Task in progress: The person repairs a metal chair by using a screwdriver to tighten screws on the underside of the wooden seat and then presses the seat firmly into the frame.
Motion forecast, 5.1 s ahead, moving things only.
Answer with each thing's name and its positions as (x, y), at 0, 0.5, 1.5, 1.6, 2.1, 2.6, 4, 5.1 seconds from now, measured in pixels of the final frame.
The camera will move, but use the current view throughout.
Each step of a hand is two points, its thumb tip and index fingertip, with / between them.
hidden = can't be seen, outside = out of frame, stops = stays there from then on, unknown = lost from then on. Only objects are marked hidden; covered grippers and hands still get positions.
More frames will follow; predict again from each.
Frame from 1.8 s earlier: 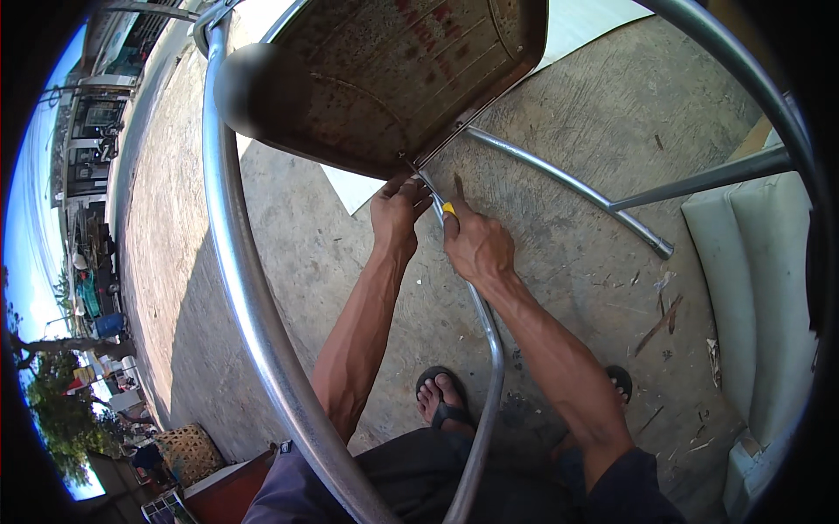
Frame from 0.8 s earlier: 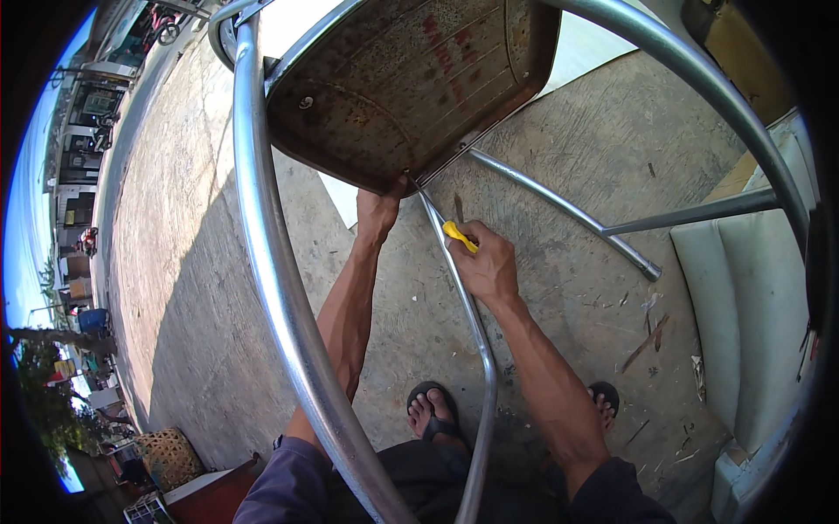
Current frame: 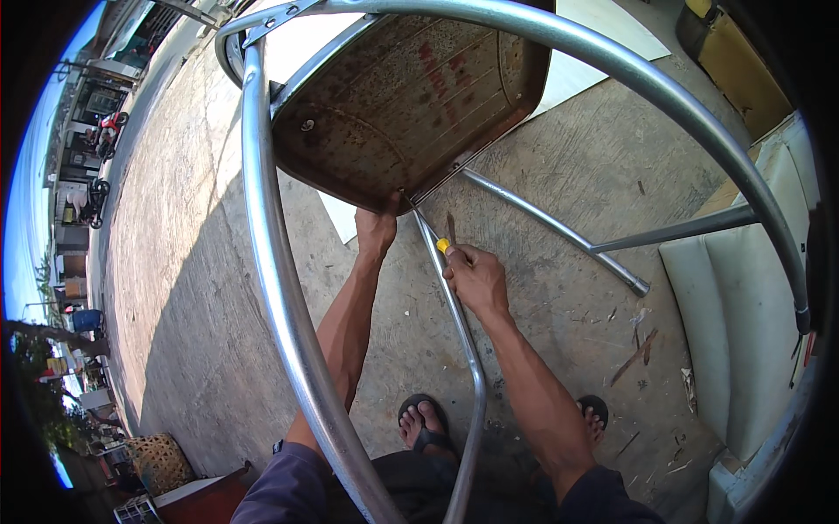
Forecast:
right hand: (447, 258)/(454, 239) (448, 252)/(449, 252) (442, 255)/(438, 255) (443, 252)/(440, 252) (449, 249)/(456, 237) (455, 252)/(450, 231) (450, 250)/(447, 246) (447, 264)/(444, 253)

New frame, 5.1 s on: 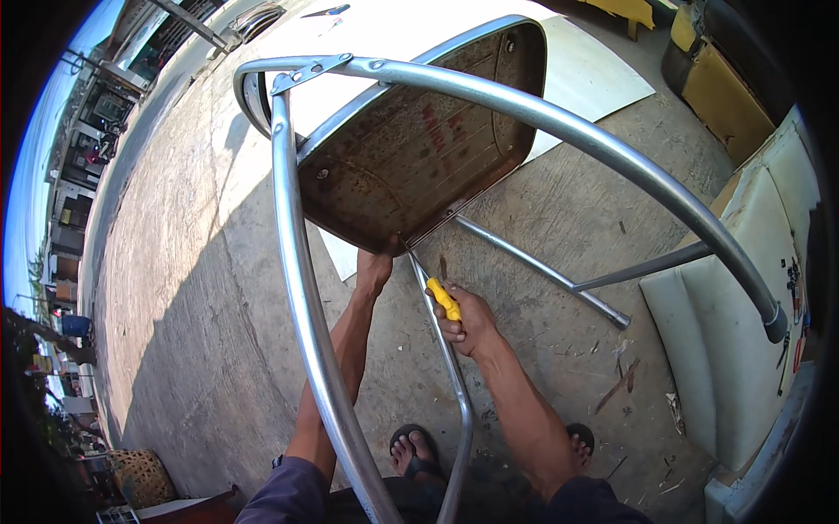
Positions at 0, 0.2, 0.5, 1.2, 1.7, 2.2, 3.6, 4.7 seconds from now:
chrome folding chair with rusty seat: (416, 152) (411, 153) (420, 154) (424, 152) (424, 149) (422, 149) (443, 138) (444, 132)
yellow-handled screwdriver: (435, 287) (431, 291) (437, 292) (432, 294) (434, 291) (436, 287) (462, 256) (439, 260)
left hand: (397, 236)/(389, 223) (398, 243)/(391, 231) (407, 250)/(404, 238) (409, 242)/(402, 232) (408, 240)/(401, 232) (396, 235)/(388, 227) (400, 223)/(397, 222) (395, 215)/(393, 214)
right hand: (438, 305)/(436, 295) (433, 295)/(439, 285) (446, 292)/(441, 289) (442, 296)/(442, 295) (445, 297)/(449, 280) (440, 305)/(443, 281) (468, 256)/(465, 254) (448, 269)/(447, 261)

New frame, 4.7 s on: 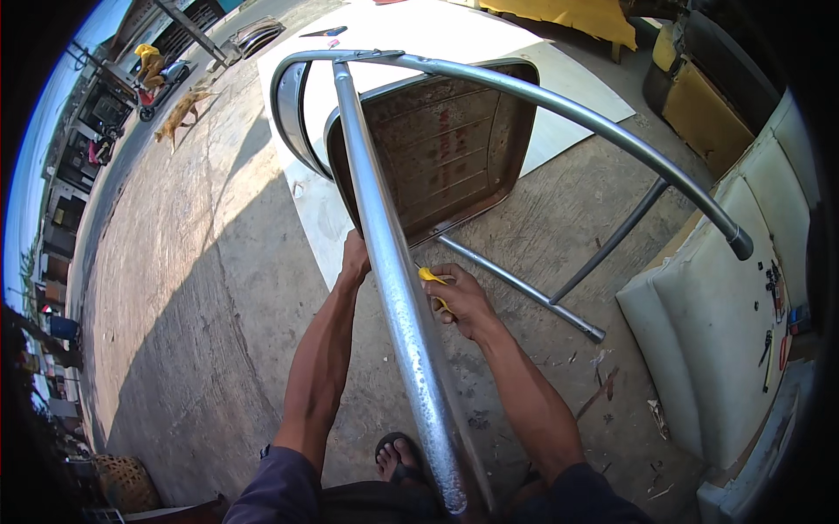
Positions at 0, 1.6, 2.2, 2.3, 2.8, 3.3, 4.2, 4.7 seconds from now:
yellow-handled screwdriver: (425, 274) hidden hidden hidden hidden hidden (440, 305) (428, 279)
right hand: (432, 282)/(432, 275) (425, 291)/(421, 282) (429, 289)/(426, 286) (424, 295)/(430, 280) (428, 302)/(431, 280) (423, 306)/(420, 276) (425, 286)/(420, 276) (432, 294)/(434, 272)

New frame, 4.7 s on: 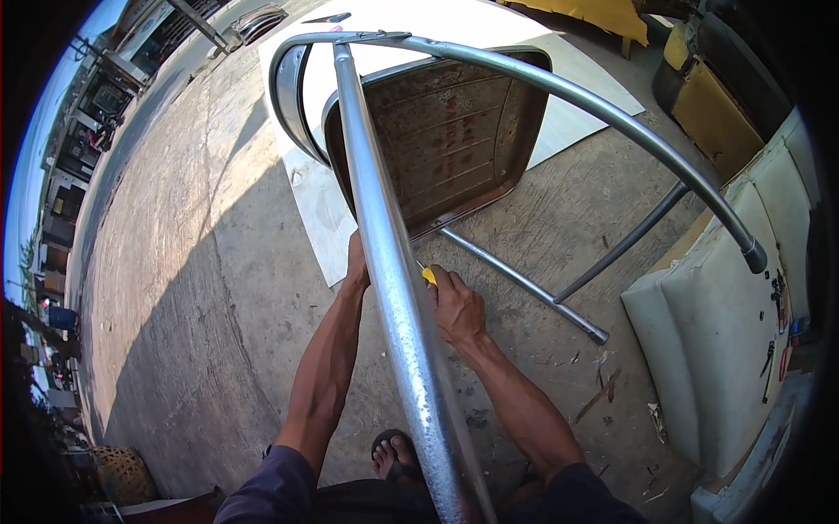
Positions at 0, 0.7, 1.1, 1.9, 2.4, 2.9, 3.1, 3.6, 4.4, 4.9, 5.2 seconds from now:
yellow-handled screwdriver: (429, 274) (418, 279) (411, 282) (419, 277) (414, 279) (409, 282) (416, 282) (418, 280) (423, 268) (415, 276) (421, 271)
right hand: (433, 290)/(435, 267) (431, 280)/(426, 276) (419, 288)/(415, 291) (424, 301)/(423, 279) (413, 290)/(425, 272) (409, 286)/(412, 291) (405, 299)/(414, 279) (422, 278)/(416, 279) (433, 266)/(424, 268) (414, 301)/(413, 270) (434, 272)/(424, 269)

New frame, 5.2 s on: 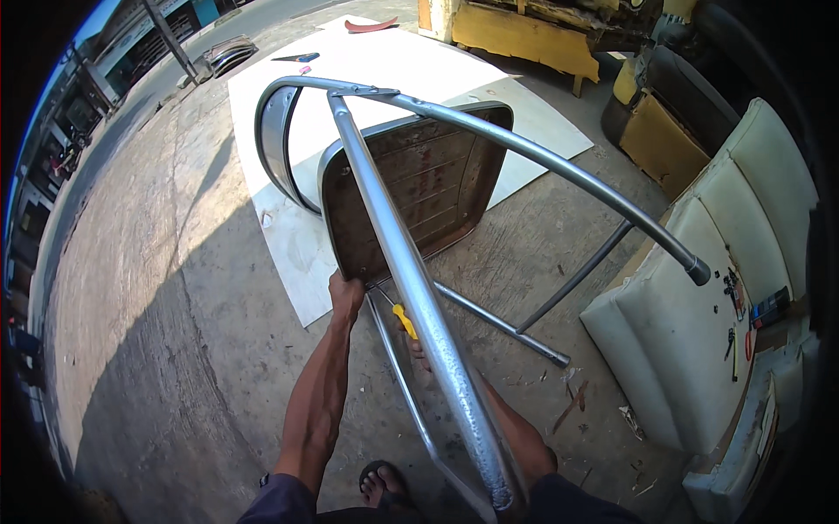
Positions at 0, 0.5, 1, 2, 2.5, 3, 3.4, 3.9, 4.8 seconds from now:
chrome folding chair with rusty seat: (409, 190) (414, 199) (423, 200) (420, 201) (422, 198) (417, 198) stops
yellow-handled screwdriver: (399, 312) (400, 318) (400, 312) (405, 315) (411, 319) (452, 344) (510, 360) stops
left hand: (357, 273)/(358, 270) (361, 278)/(361, 267) (369, 276)/(369, 263) (370, 290)/(362, 290) (389, 290)/(399, 287) (396, 294)/(398, 287) (411, 270)/(410, 272) (431, 266)/(434, 263) (413, 338)/(405, 327)
right hand: (412, 312)/(401, 310) (406, 325)/(403, 313) (410, 334)/(406, 313) (408, 329)/(411, 311) (415, 338)/(422, 325) (457, 367)/(466, 348) (511, 378)/(519, 365) (507, 386)/(513, 374) (493, 380)/(498, 372)

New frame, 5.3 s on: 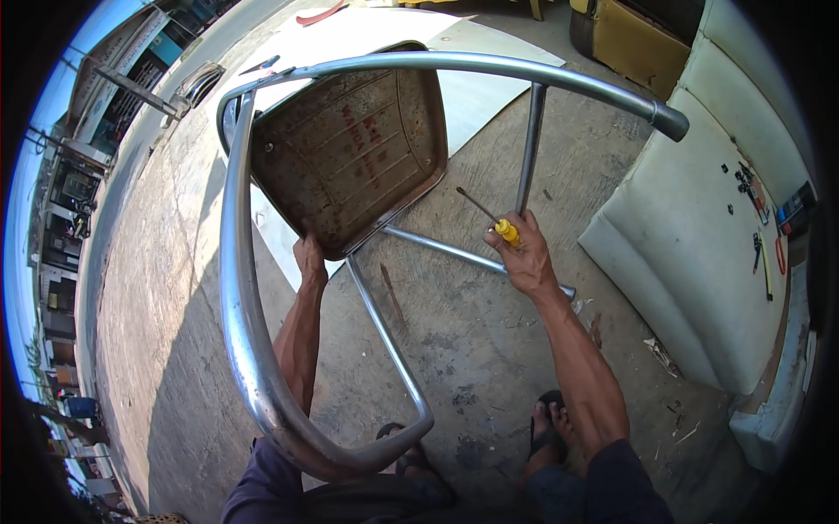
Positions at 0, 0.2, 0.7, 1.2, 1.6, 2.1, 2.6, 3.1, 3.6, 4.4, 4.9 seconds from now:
chrome folding chair with rusty seat: (349, 151) (348, 146) (324, 125) (313, 97) (321, 111) (314, 111) (312, 106) (305, 108) (298, 106) (293, 109) (292, 111)
yellow-handled screwdriver: (502, 228) (485, 186) (450, 51) (431, 19) (436, 42) (431, 55) (312, 138) (318, 152) (307, 158) (315, 153) (319, 152)
left hand: (304, 217)/(318, 223) (295, 195)/(308, 215) (282, 135)/(279, 163) (287, 133)/(290, 166) (292, 136)/(295, 167) (294, 155)/(301, 177) (291, 166)/(291, 176) (299, 175)/(301, 181) (300, 172)/(300, 176) (307, 168)/(302, 177) (305, 167)/(303, 175)
right hand: (484, 237)/(496, 222) (464, 206)/(482, 196) (428, 71)/(445, 82) (423, 36)/(438, 43) (438, 57)/(449, 61) (426, 67)/(438, 64) (307, 150)/(316, 154) (313, 163)/(315, 165) (311, 160)/(305, 155) (314, 160)/(310, 153) (315, 164)/(315, 160)

